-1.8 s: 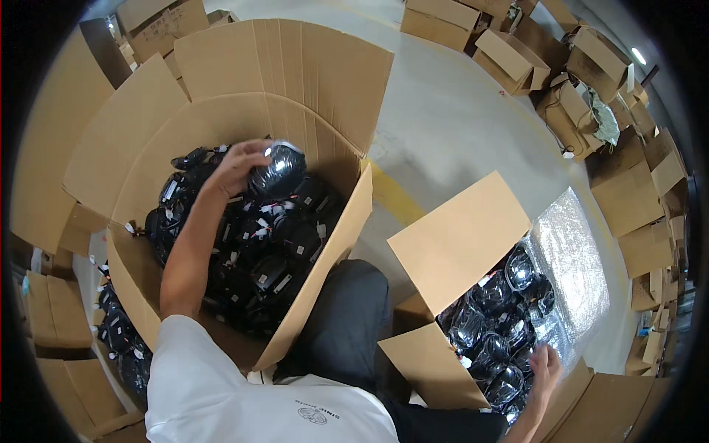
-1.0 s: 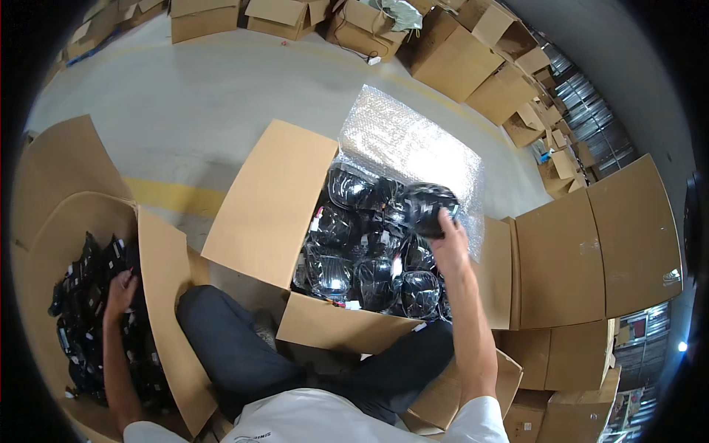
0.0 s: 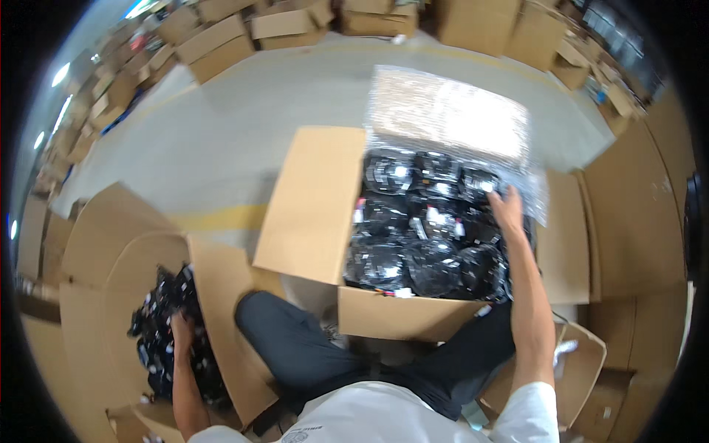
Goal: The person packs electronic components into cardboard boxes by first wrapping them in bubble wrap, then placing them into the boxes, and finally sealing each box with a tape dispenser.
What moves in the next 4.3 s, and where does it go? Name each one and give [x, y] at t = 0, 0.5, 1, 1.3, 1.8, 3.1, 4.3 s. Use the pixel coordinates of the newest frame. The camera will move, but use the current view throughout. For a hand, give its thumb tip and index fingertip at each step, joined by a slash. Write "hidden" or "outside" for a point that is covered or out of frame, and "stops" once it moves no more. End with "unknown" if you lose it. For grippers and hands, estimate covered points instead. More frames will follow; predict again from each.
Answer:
black plastic-wrapped component: hidden [214, 260] [422, 275] [546, 183] [519, 199] hidden hidden
bubble wrap sheet: [452, 122] [452, 122] [452, 122] [452, 122] [461, 126] [451, 177] [458, 184]
left hand: [187, 320]/[186, 313] [177, 246]/[172, 225] [425, 260]/[433, 239] [390, 215]/[393, 217] [373, 109]/[358, 103] [383, 214]/[386, 189] [397, 193]/[404, 157]
right hand: [493, 192]/[508, 187] [374, 246]/[365, 233] [445, 336]/[440, 257] [555, 183]/[550, 182] [528, 202]/[538, 202] [508, 174]/[502, 158] [511, 212]/[521, 182]

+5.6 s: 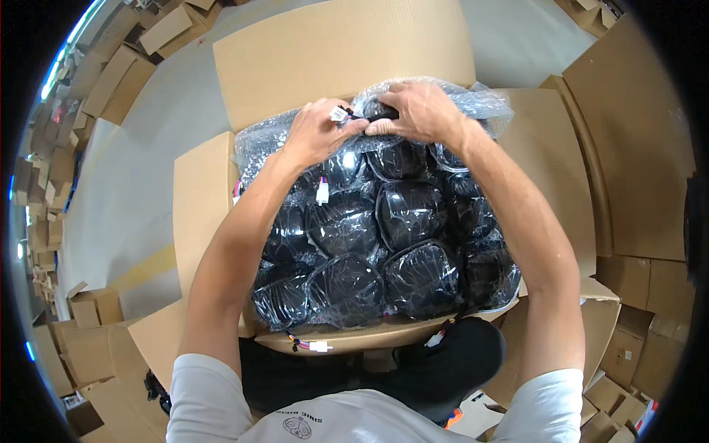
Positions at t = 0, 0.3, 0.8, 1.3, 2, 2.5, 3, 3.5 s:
bubble wrap sheet: [371, 120] [364, 121] [353, 127] [348, 130] [347, 114] stops
left hand: [368, 126]/[347, 117] [359, 129]/[347, 91] [365, 120]/[358, 122] [380, 168]/[376, 144] [395, 281]/[436, 268] [390, 290]/[429, 279] [387, 306]/[422, 283] [303, 334]/[308, 304]
right hand: [376, 130]/[393, 104] [371, 130]/[394, 104] [427, 105]/[435, 104] [424, 150]/[431, 126] [450, 325]/[455, 316] [457, 322]/[461, 308] [472, 284]/[477, 244] [437, 309]/[431, 289]

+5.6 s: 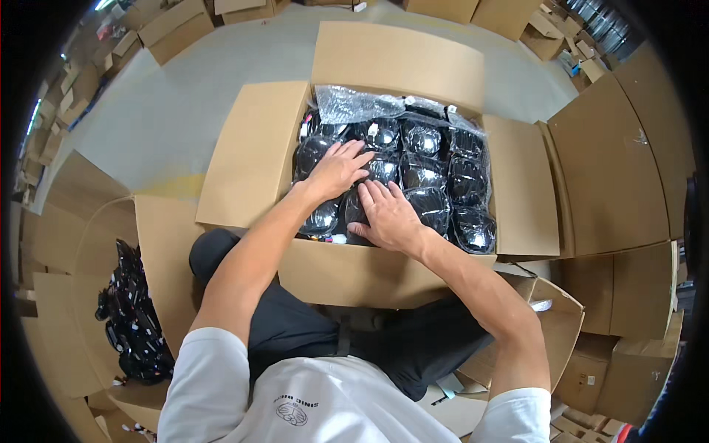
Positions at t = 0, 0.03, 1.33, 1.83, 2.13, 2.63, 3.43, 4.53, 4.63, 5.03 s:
cardboard box with white label: [393, 177] [393, 177] [400, 177] [396, 179] [394, 179] [396, 178] [404, 160] [394, 172] [394, 174] [390, 162]
left hand: [365, 172]/[372, 151] [365, 172]/[370, 150] [387, 234]/[384, 184] [413, 225]/[412, 190] [409, 219]/[407, 184] [286, 271]/[305, 231] [292, 196]/[280, 184] [412, 173]/[395, 177] [411, 175]/[394, 178] [397, 143]/[390, 148]
right hand: [355, 223]/[369, 184] [359, 224]/[372, 184] [429, 232]/[436, 190] [442, 222]/[443, 186] [424, 227]/[422, 193] [485, 266]/[470, 241] [493, 236]/[503, 217] [420, 181]/[433, 181] [420, 175]/[431, 172] [408, 148]/[410, 136]

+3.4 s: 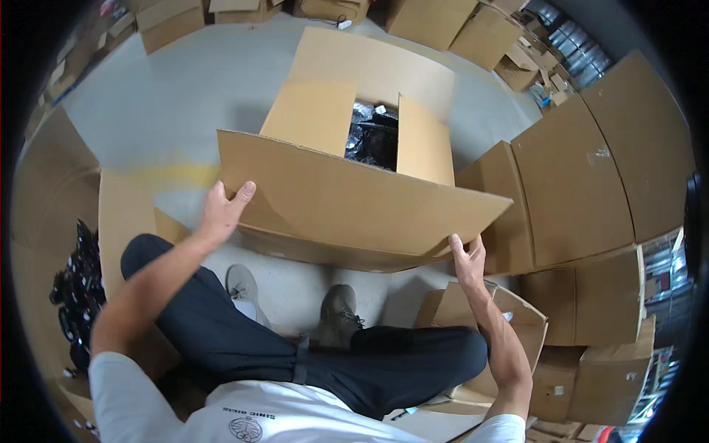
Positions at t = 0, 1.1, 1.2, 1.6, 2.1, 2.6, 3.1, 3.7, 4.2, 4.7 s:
cardboard box with white label: [360, 166] [349, 175] [350, 177] [347, 167] [351, 171] [347, 168] [350, 170] [354, 173] [346, 180] [347, 181]
left hand: [249, 185]/[239, 176] [367, 174]/[350, 178] [366, 176]/[349, 180] [354, 148]/[348, 153] [356, 157]/[350, 154] [372, 39]/[356, 26] [342, 151]/[341, 135] [409, 120]/[394, 109] [408, 129]/[395, 112] [393, 121]/[377, 111]
right hand: [446, 238]/[456, 222] [374, 183]/[387, 183] [375, 177]/[386, 175] [365, 153]/[367, 142] [369, 130]/[397, 114] [352, 127]/[355, 136] [369, 157]/[379, 153] [387, 227]/[394, 212] [395, 227]/[402, 213] [385, 224]/[399, 205]

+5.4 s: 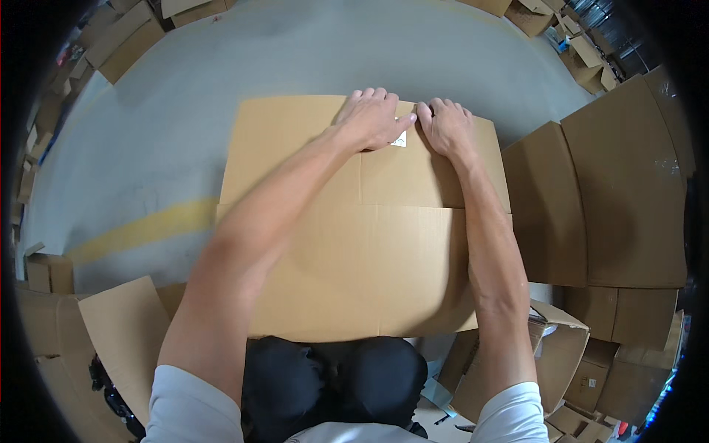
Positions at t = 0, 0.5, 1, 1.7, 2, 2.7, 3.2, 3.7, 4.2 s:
cardboard box with white label: [366, 208] [369, 204] [378, 192] stops
black marker pen: hidden hidden [470, 430] [443, 419] [454, 419] [497, 313] [292, 230] [393, 210] [270, 101]
black marker cap: hidden hidden hidden hidden hidden [514, 266] [329, 167] [286, 152] hidden
left hand: [412, 116]/[389, 101] [395, 187]/[381, 144] [362, 159]/[352, 123] [329, 159]/[326, 129] [344, 177]/[328, 143] [342, 167]/[348, 170] [324, 153]/[345, 161] [291, 151]/[283, 148] [291, 149]/[278, 145]
right hand: [423, 102]/[432, 107] [410, 122]/[427, 107] [422, 345]/[442, 332] [431, 421]/[433, 420] [441, 414]/[441, 422] [477, 319]/[473, 301] [345, 208]/[347, 213] [394, 207]/[406, 168] [308, 81]/[310, 93]

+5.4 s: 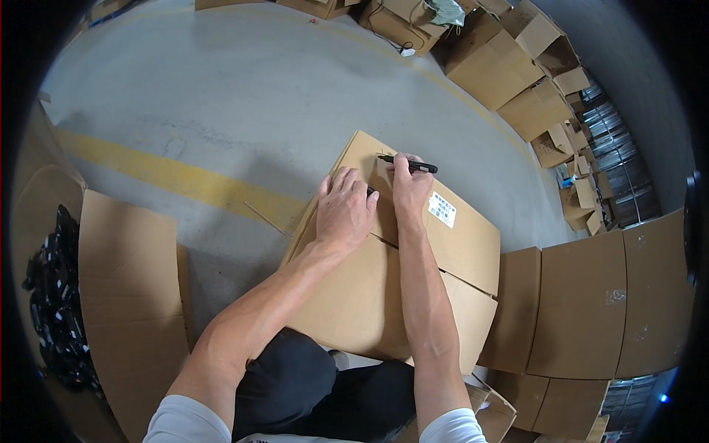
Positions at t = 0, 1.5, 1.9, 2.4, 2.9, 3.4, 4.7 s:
black marker pen: [409, 164] [408, 167] [412, 170] [416, 176] [398, 191] [390, 190] [385, 196]
black marker cap: [369, 192] [370, 192] [371, 191] [358, 190] [338, 205] stops
left hand: [373, 196]/[360, 180] [374, 196]/[361, 179] [374, 197]/[363, 180] [363, 196]/[354, 184] [341, 212]/[334, 193] [338, 211]/[335, 187] [342, 212]/[335, 196]
right hand: [402, 157]/[397, 158] [400, 159]/[394, 163] [405, 162]/[399, 168] [413, 165]/[403, 171] [389, 182]/[382, 184] [380, 185]/[376, 184] [375, 190]/[369, 195]

